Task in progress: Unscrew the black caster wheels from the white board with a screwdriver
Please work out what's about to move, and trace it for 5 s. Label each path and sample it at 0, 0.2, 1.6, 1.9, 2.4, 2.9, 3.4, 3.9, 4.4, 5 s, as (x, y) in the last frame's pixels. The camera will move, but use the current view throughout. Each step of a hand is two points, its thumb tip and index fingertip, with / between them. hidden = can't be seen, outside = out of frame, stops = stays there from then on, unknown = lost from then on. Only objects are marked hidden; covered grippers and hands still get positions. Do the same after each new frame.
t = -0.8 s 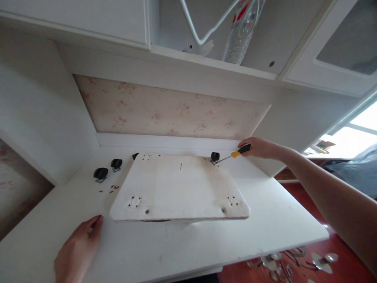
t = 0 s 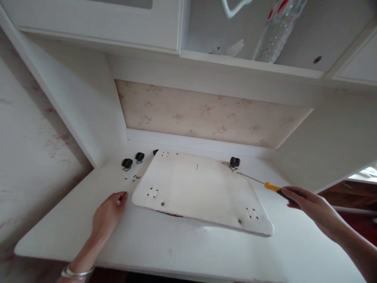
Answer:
yellow and black screwdriver: (269, 186) (270, 193) (260, 166) (271, 172) (263, 166) (264, 168) (261, 170) (216, 196) (209, 206) (210, 208)
small dark screw: hidden hidden hidden hidden hidden hidden (229, 163) (186, 177) (176, 185) (177, 187)
left hand: (126, 194)/(126, 194) (130, 186)/(130, 188) (131, 187)/(130, 187) (132, 187)/(130, 187) (131, 187)/(130, 187) (131, 186)/(130, 187) (129, 186)/(128, 186) (164, 199)/(165, 201) (176, 189)/(177, 187) (176, 189)/(178, 190)
right hand: (283, 190)/(280, 190) (276, 203)/(276, 202) (263, 171)/(264, 170) (278, 168)/(282, 171) (270, 162)/(272, 163) (271, 163)/(274, 164) (277, 168)/(278, 171) (231, 198)/(231, 199) (224, 210)/(224, 210) (225, 213)/(225, 212)

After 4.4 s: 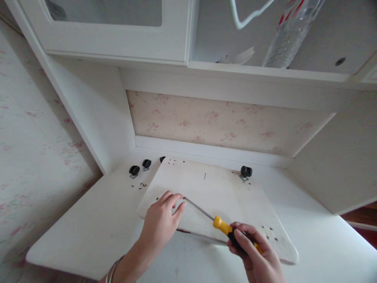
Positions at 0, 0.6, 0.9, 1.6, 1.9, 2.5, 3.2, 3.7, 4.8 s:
yellow and black screwdriver: (220, 224) (221, 227) (220, 226) (227, 227) (244, 227) (280, 206) (265, 196) (264, 192) (262, 203)
black caster wheel: (246, 172) (246, 172) (246, 172) (246, 172) (246, 172) (246, 172) (246, 172) (244, 170) (236, 170)
left hand: (183, 203)/(183, 200) (183, 202)/(185, 202) (183, 204)/(185, 203) (163, 196)/(164, 195) (132, 192)/(132, 191) (141, 183)/(140, 180) (243, 185)/(241, 190) (240, 177)/(238, 178) (232, 177)/(228, 178)
right hand: (237, 231)/(236, 229) (238, 234)/(238, 232) (239, 236)/(238, 234) (247, 236)/(246, 234) (258, 241)/(256, 227) (286, 213)/(285, 214) (271, 201)/(266, 202) (271, 197)/(264, 198) (271, 211)/(266, 208)

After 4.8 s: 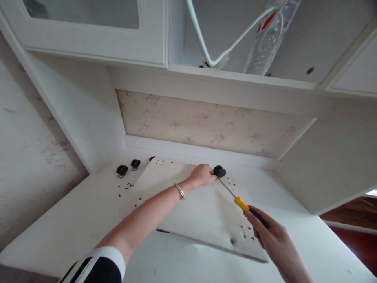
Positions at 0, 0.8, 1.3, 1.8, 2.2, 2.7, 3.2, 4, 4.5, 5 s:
yellow and black screwdriver: (240, 203) hidden hidden (230, 213) (240, 223) hidden hidden (226, 210) (234, 210) (238, 208)
white board: (190, 201) (190, 201) (190, 201) (190, 201) (189, 197) (208, 196) (218, 190) (229, 185) (246, 180) (251, 178)
black caster wheel: (219, 171) (105, 174) (114, 169) stops
left hand: (215, 178)/(213, 179) (106, 179)/(107, 182) (113, 175)/(113, 176) (108, 184)/(110, 180) (128, 181)/(132, 179) (146, 198)/(151, 193) (164, 192)/(167, 189) (178, 175)/(181, 175) (200, 173)/(202, 175) (206, 172)/(208, 176)

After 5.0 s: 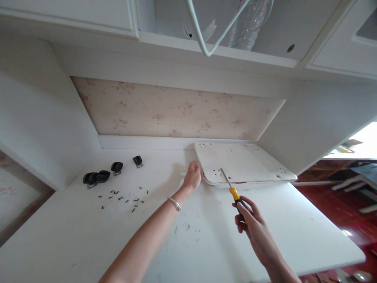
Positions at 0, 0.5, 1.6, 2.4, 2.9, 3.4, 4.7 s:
yellow and black screwdriver: (234, 193) (210, 191) (194, 191) (175, 197) (155, 215) (148, 213) (114, 228)
white board: (240, 161) (241, 163) (241, 163) (241, 163) (241, 163) (241, 163) (223, 170)
left hand: (198, 164)/(201, 167) (165, 193)/(166, 205) (166, 194)/(163, 211) (162, 201)/(168, 205) (155, 200)/(164, 206) (148, 197)/(155, 207) (116, 212)/(126, 222)
right hand: (239, 201)/(239, 196) (207, 202)/(206, 197) (192, 203)/(189, 199) (180, 207)/(182, 198) (169, 219)/(167, 213) (215, 185)/(211, 185) (172, 173)/(170, 173)

